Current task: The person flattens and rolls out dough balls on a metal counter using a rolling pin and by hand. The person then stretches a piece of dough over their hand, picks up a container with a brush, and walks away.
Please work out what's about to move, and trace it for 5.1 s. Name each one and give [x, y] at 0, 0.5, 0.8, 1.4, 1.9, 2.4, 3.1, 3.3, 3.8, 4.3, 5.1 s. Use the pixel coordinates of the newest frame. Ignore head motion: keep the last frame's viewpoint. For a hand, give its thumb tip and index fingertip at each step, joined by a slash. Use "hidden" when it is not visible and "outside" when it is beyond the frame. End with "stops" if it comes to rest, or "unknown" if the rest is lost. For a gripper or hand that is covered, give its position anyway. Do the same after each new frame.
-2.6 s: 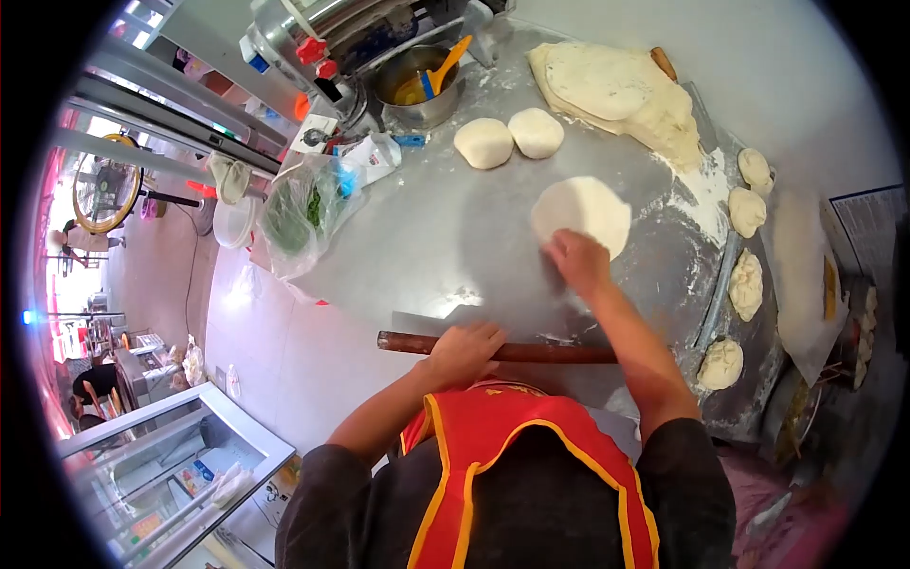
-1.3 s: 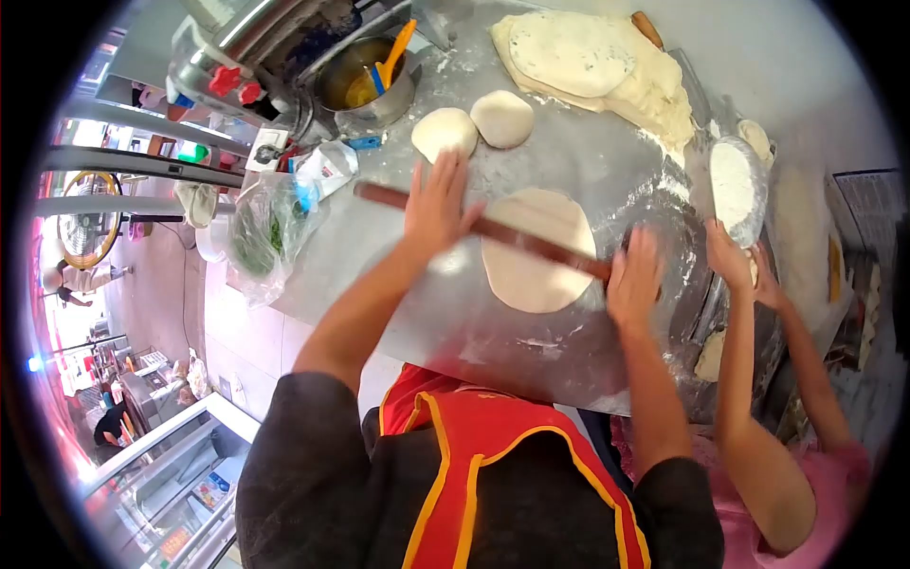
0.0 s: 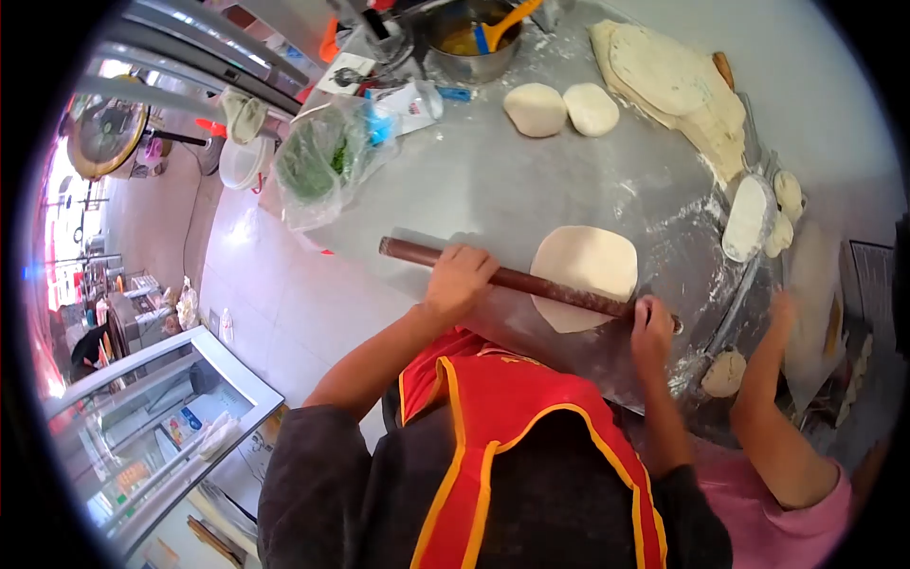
long wooden rolling pin: [529, 283] [584, 194] [557, 269] [538, 317] [503, 246] [510, 248] [546, 333] [537, 258] [535, 172] [535, 172] [517, 172]
flat round dough sheet: [584, 277] [594, 256] [592, 262] [591, 267] [588, 261] [587, 262] [591, 260] [591, 260] [583, 270] [696, 211] [598, 279]
left hand: [491, 284]/[496, 265] [558, 128]/[558, 90] [503, 267]/[503, 225] [469, 321]/[471, 296] [429, 301]/[413, 281] [424, 319]/[411, 301] [477, 357]/[473, 337] [461, 291]/[454, 276] [584, 231]/[610, 209] [671, 195]/[684, 198] [477, 201]/[471, 178]
right hand: [635, 306]/[644, 297] [679, 188]/[696, 170] [633, 316]/[646, 295] [630, 332]/[640, 307] [555, 169]/[561, 134] [552, 172]/[557, 138] [629, 334]/[649, 309] [639, 293]/[652, 285] [604, 302]/[611, 298] [712, 278]/[713, 268] [525, 291]/[547, 254]

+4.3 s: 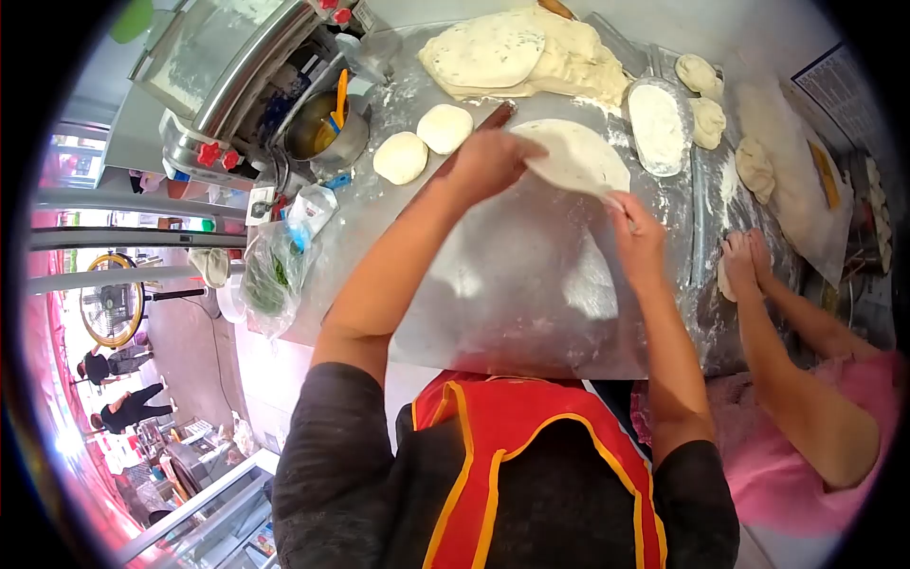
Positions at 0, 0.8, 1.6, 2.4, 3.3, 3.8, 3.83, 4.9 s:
long wooden rolling pin: [444, 171] [408, 218] [488, 275] [482, 300] [586, 310] [541, 317] [538, 316] [596, 331]
flat round dough sheet: [572, 156] [523, 272] [518, 276] [519, 271] [521, 265] [524, 282] [522, 280] [522, 272]
left hand: [525, 161]/[541, 154] [388, 258]/[374, 243] [432, 263]/[417, 230] [422, 268]/[405, 238] [646, 283]/[656, 245] [564, 275]/[580, 238] [565, 279]/[582, 242] [649, 317]/[668, 285]
right hand: [615, 211]/[610, 200] [459, 315]/[459, 274] [600, 262]/[613, 234] [585, 279]/[596, 248] [573, 425]/[584, 422] [557, 424]/[568, 416] [554, 424]/[565, 416] [584, 412]/[596, 412]

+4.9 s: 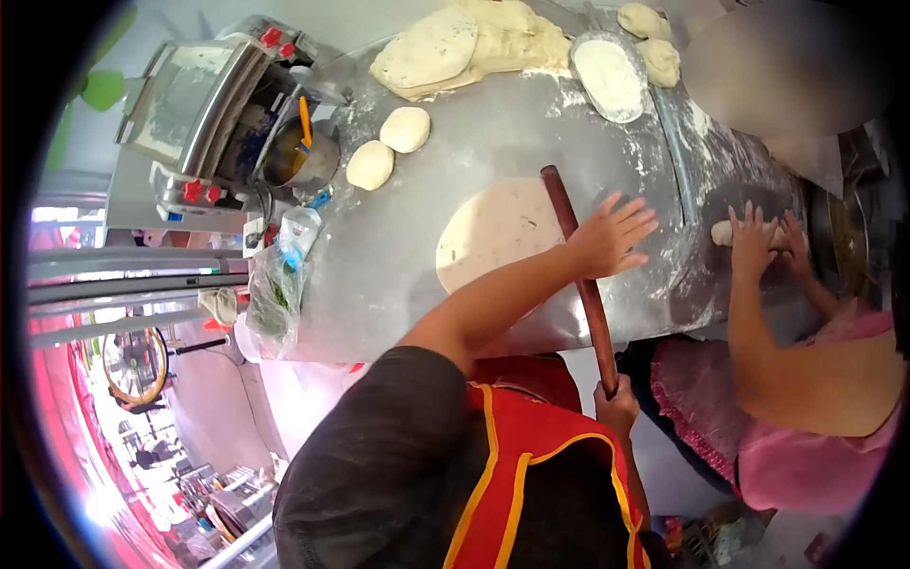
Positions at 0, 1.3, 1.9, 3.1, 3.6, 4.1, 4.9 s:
long wooden rolling pin: [587, 287] [364, 178] [364, 178] [364, 178] [364, 178] [345, 272] [388, 214]
flat round dough sheet: [505, 248] [354, 263] [422, 59] stops
round piece of dough: [405, 129] [405, 129] [408, 129] [513, 225] [485, 245] [458, 264] [455, 239]
left hand: [643, 263]/[654, 225] [366, 233]/[361, 221] [399, 117]/[380, 104] [490, 210]/[470, 189] [518, 229]/[513, 193] [382, 284]/[366, 279] [385, 231]/[360, 206]
right hand: [601, 382]/[613, 380] [435, 272]/[432, 248] [625, 107]/[621, 80] [551, 226]/[559, 194] [499, 219]/[501, 188] [458, 284]/[439, 248] [524, 167]/[524, 137]

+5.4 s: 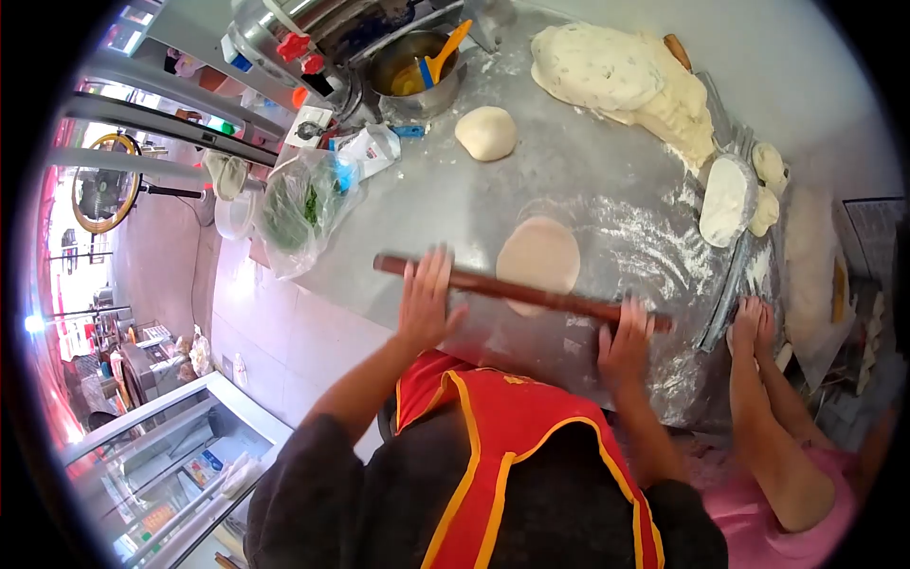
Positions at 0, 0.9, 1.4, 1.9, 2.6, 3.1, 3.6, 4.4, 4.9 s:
long wooden rolling pin: [523, 293] [521, 303] [522, 288] [537, 232] [533, 276] [526, 332] [532, 287] [528, 289] [519, 311]
round piece of dough: [537, 265] [533, 261] [547, 287] [552, 260] [550, 272] [548, 289] [551, 277] [553, 263] [520, 252]
left hand: [468, 307]/[448, 259] [452, 314]/[452, 306] [458, 301]/[460, 278] [497, 178]/[489, 141] [468, 242]/[452, 206] [458, 344]/[442, 308] [468, 275]/[455, 238] [454, 301]/[459, 282] [452, 328]/[455, 312]
right hand: [605, 328]/[628, 300] [515, 236]/[518, 225] [609, 308]/[615, 297] [638, 202]/[652, 181] [622, 253]/[638, 229] [607, 353]/[627, 329] [614, 290]/[629, 266] [553, 226]/[559, 209] [531, 222]/[545, 217]

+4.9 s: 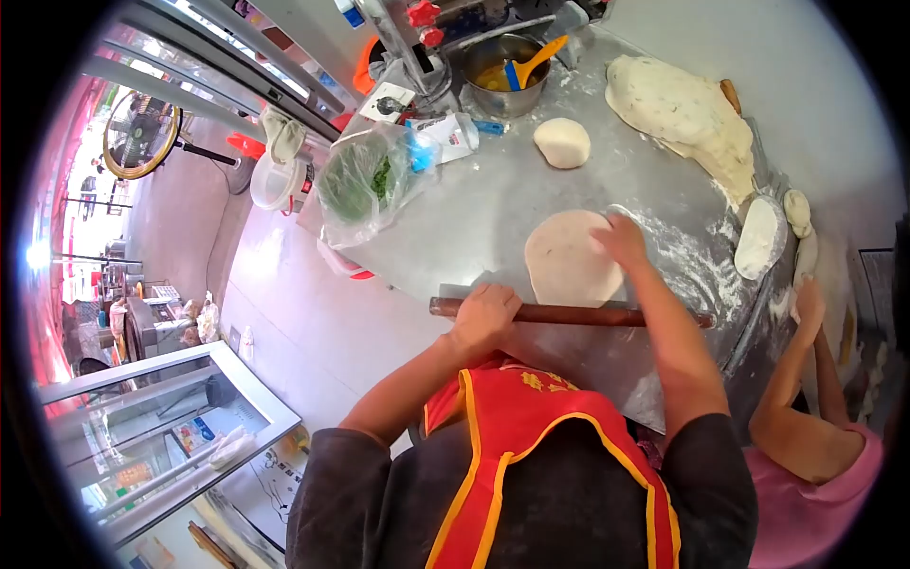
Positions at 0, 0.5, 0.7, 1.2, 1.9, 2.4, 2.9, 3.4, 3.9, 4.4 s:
long wooden rolling pin: [572, 314] [579, 269] [590, 222] [585, 269] [589, 252] [578, 302] [537, 190] stops
round piece of dough: [574, 260] [597, 275] [601, 257] [603, 271] [600, 271] [600, 275] [595, 275] [681, 274] [646, 321] [602, 281]
left hand: [512, 320]/[517, 305] [531, 236]/[523, 196] [553, 161]/[546, 125] [527, 222]/[521, 189] [543, 209]/[530, 171] [509, 297]/[514, 277] [498, 226]/[488, 202] [644, 263]/[644, 257] [605, 326]/[615, 324] [531, 243]/[526, 209]
right hand: [593, 232]/[604, 230] [664, 264]/[675, 244] [678, 196]/[692, 178] [671, 262]/[683, 242] [666, 256]/[686, 233] [665, 265]/[674, 253] [619, 239]/[627, 227] [715, 285]/[718, 279] [644, 375]/[644, 365] [620, 289]/[649, 263]

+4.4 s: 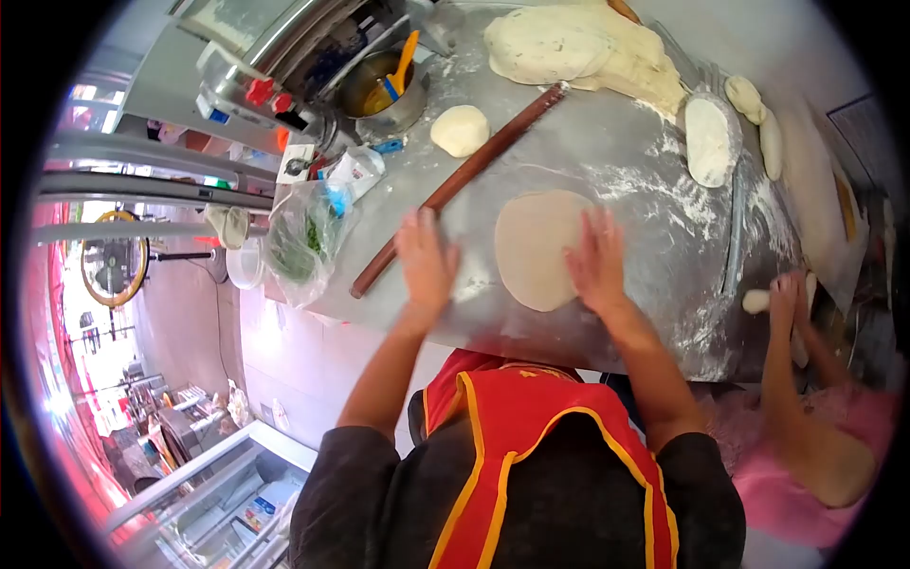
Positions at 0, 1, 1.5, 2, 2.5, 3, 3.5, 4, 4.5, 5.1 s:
long wooden rolling pin: [452, 185] [446, 249] [450, 255] [507, 301] [534, 320] [592, 237] [551, 277] [519, 312] [433, 216] [431, 212]
round piece of dough: [546, 250] [528, 239] [531, 243] [542, 242] [553, 243] [559, 242] [564, 238] [554, 244] [550, 243] [555, 253]
left hand: [455, 242]/[435, 212] [397, 319]/[381, 293] [397, 330]/[377, 317] [458, 373]/[445, 365] [460, 340]/[455, 331] [627, 197]/[620, 160] [558, 228]/[551, 192] [449, 292]/[448, 270] [390, 276]/[376, 266] [513, 255]/[503, 256]
right hand: [567, 252]/[585, 214] [454, 156]/[451, 124] [463, 177]/[455, 144] [508, 229]/[500, 196] [637, 308]/[641, 287] [654, 339]/[667, 318] [613, 372]/[624, 348] [591, 360]/[592, 339] [591, 225]/[606, 223] [588, 223]/[591, 222]

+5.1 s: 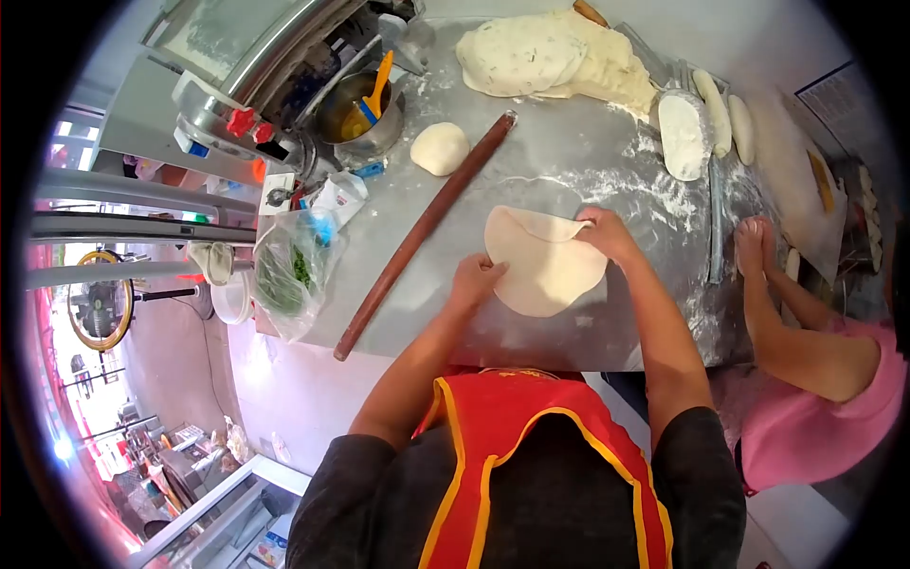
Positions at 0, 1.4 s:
left hand: [504, 268]/[493, 270] [453, 272]/[436, 258]
right hand: [573, 229]/[575, 228] [559, 270]/[575, 233]

